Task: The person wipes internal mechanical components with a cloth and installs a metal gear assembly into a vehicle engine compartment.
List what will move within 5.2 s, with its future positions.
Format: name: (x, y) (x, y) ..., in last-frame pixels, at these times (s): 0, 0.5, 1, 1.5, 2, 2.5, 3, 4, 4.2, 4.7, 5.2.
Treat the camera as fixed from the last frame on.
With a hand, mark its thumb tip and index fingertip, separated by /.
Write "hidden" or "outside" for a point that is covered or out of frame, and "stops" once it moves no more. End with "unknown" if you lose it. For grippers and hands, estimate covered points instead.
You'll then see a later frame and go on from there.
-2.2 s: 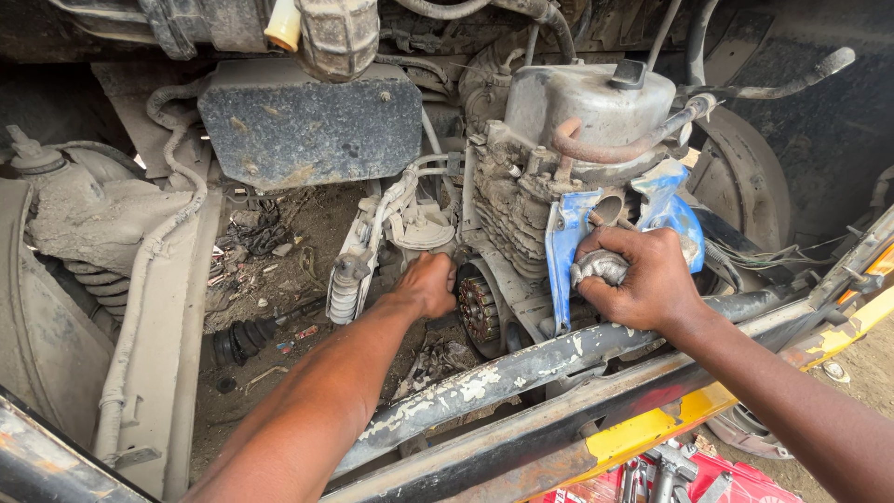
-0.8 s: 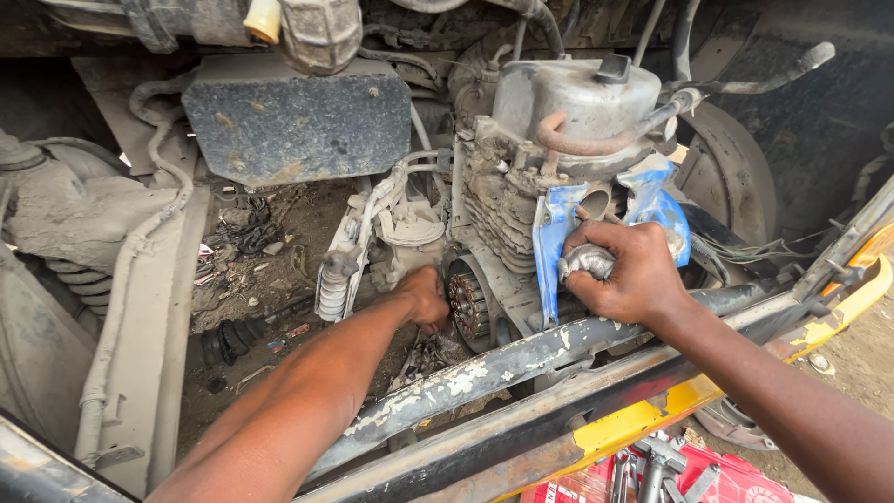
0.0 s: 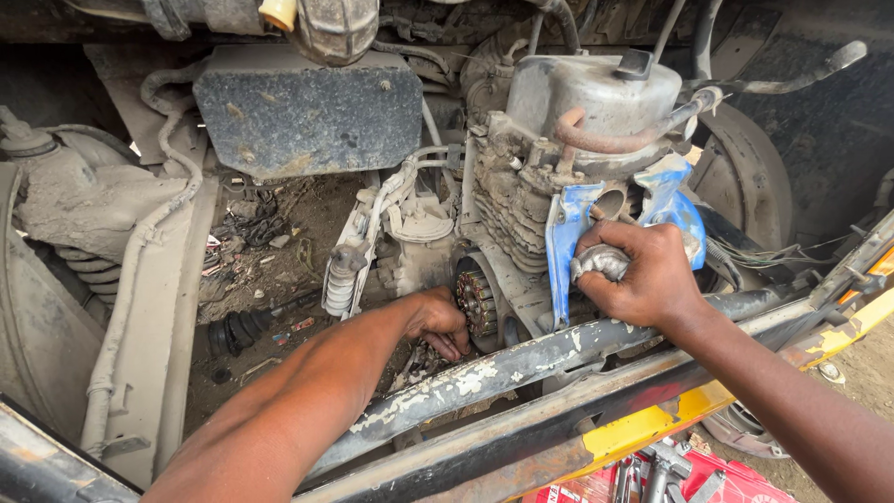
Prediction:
left hand: (464, 349)/(463, 342) (469, 346)/(466, 336) (472, 352)/(466, 339) (468, 351)/(450, 311) (468, 348)/(456, 325) (444, 347)/(444, 342) (436, 288)/(432, 265) (423, 277)/(445, 254) (412, 284)/(425, 276) (431, 275)/(443, 247) (424, 280)/(434, 273)

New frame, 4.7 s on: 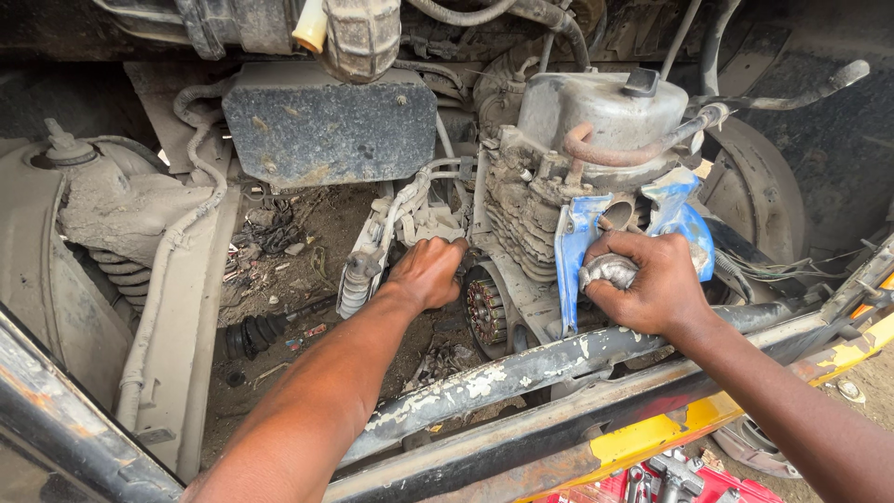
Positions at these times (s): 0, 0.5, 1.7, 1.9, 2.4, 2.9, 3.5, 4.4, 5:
left hand: (442, 284)/(454, 257) (436, 288)/(445, 282) (442, 304)/(445, 292) (441, 311)/(445, 302) (450, 334)/(448, 322) (461, 362)/(453, 349) (469, 348)/(458, 325) (476, 353)/(463, 330) (475, 356)/(470, 337)

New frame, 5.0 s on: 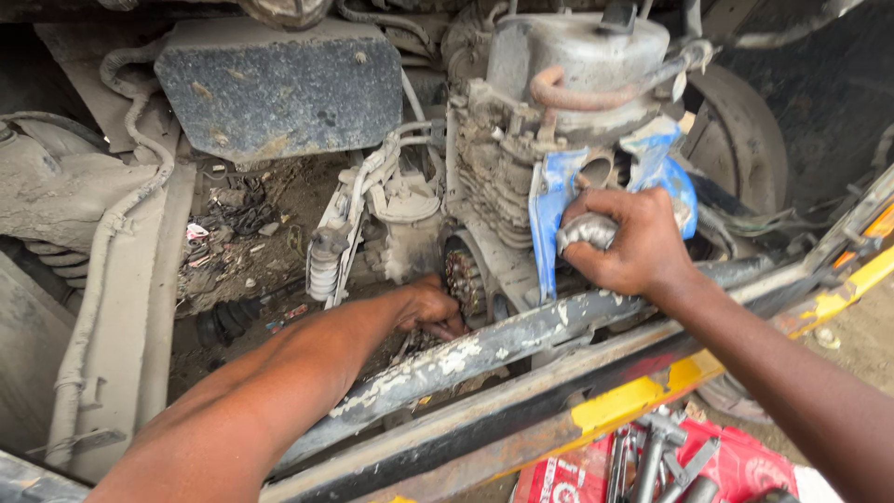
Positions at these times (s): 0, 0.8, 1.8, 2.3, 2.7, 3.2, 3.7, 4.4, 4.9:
left hand: (461, 331)/(455, 312) (461, 327)/(456, 314) (430, 280)/(426, 264) (429, 277)/(427, 267) (425, 279)/(421, 271) (429, 283)/(424, 270) (431, 283)/(425, 268) (426, 269)/(417, 246) (425, 266)/(427, 249)

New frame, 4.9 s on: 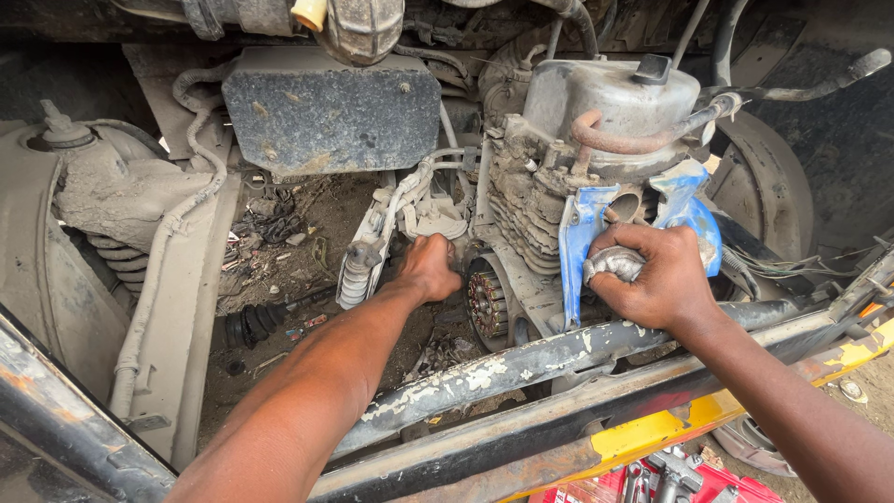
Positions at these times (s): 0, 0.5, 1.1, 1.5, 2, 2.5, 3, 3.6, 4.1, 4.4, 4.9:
grey stained cloth rag: (615, 264) (614, 264) (613, 266) (613, 264) (613, 268) (610, 265) (612, 263) (612, 275) (701, 343) (772, 427) outside
small flat grey piece: hidden hidden hidden hidden hidden hidden (447, 302) (455, 265) (633, 327) (832, 479) outside
left hand: (447, 286)/(449, 269) (453, 281)/(456, 272) (449, 281)/(456, 275) (449, 283)/(454, 280) (449, 286)/(460, 275) (447, 285)/(448, 272) (442, 295)/(441, 270) (440, 258)/(447, 249) (618, 310)/(612, 287) (804, 451)/(804, 426) outside
right hand: (602, 273)/(598, 254) (601, 273)/(598, 257) (601, 275)/(598, 259) (601, 274)/(598, 258) (599, 276)/(596, 260) (597, 274)/(593, 260) (603, 273)/(598, 256) (598, 287)/(599, 259) (687, 385)/(684, 347) (781, 482)/(772, 437) outside

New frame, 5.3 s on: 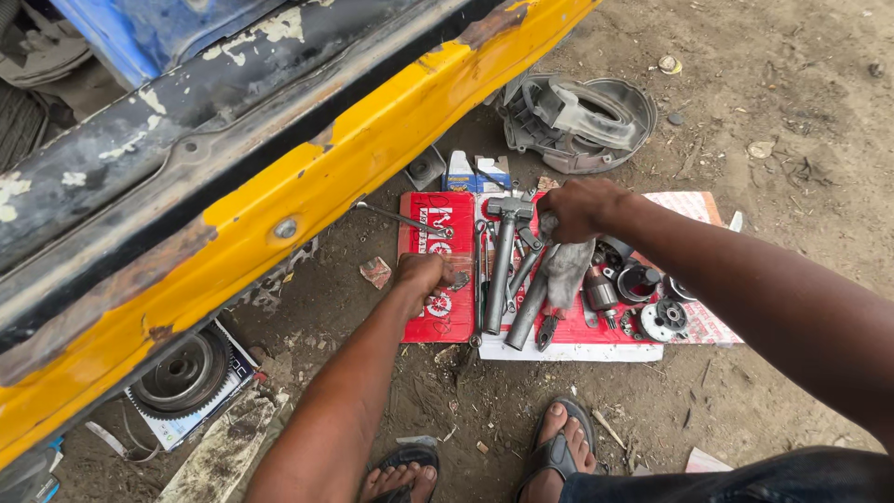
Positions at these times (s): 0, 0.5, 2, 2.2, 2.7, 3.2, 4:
grey stained cloth rag: (564, 265) (561, 259) (528, 219) (518, 219) (520, 220) (515, 240) (452, 318)
small flat grey piece: (458, 279) (434, 277) (434, 277) (434, 277) (434, 277) (434, 277) hidden
round toothed metal flywheel gear: (179, 372) (179, 372) (179, 372) (196, 391) (206, 361) (222, 362) (365, 293)
left hand: (446, 272)/(451, 268) (405, 279)/(399, 281) (172, 362)/(154, 371) (178, 361)/(161, 370) (188, 362)/(173, 370) (227, 344)/(215, 353) (356, 289)/(352, 284)
right hand: (559, 239)/(543, 219) (546, 248)/(531, 227) (483, 218)/(498, 197) (476, 218)/(494, 196) (474, 226)/(487, 194) (463, 242)/(474, 216) (429, 294)/(425, 294)

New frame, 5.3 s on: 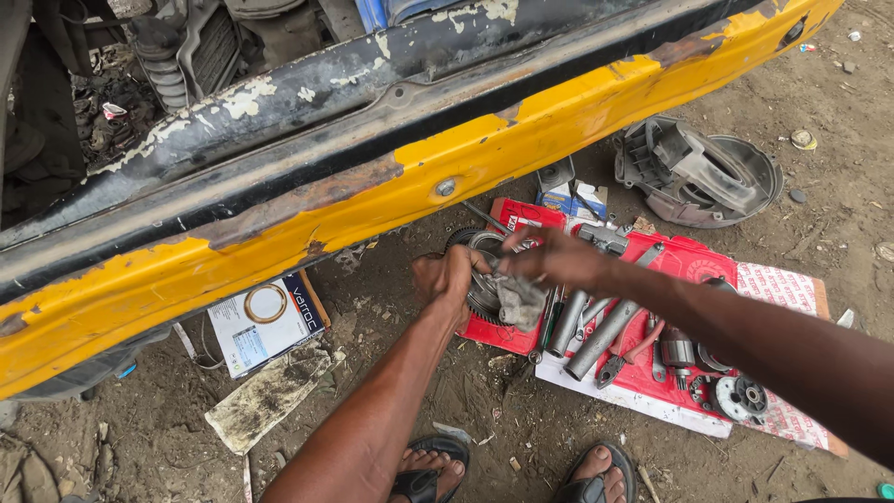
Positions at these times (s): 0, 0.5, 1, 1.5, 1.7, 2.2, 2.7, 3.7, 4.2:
grey stained cloth rag: (518, 298) (516, 263) (538, 312) (517, 326) (525, 301) (535, 308) (564, 309) (521, 265) (513, 304)
round toothed metal flywheel gear: (482, 274) (502, 292) (494, 290) (504, 280) (507, 269) (525, 265) (535, 282) (488, 269) (493, 250)
left hand: (475, 271)/(471, 266) (484, 279)/(483, 274) (483, 278)/(478, 278) (476, 276)/(480, 270) (500, 264)/(484, 259) (535, 310)/(527, 294) (476, 278)/(477, 250) (486, 259)/(472, 258) (493, 240)/(455, 246)
right hand: (507, 265)/(509, 247) (528, 275)/(507, 247) (539, 289)/(521, 283) (521, 278)/(537, 266) (532, 264)/(556, 251) (543, 260)/(562, 261) (554, 272)/(539, 233) (546, 281)/(518, 246) (506, 275)/(503, 271)

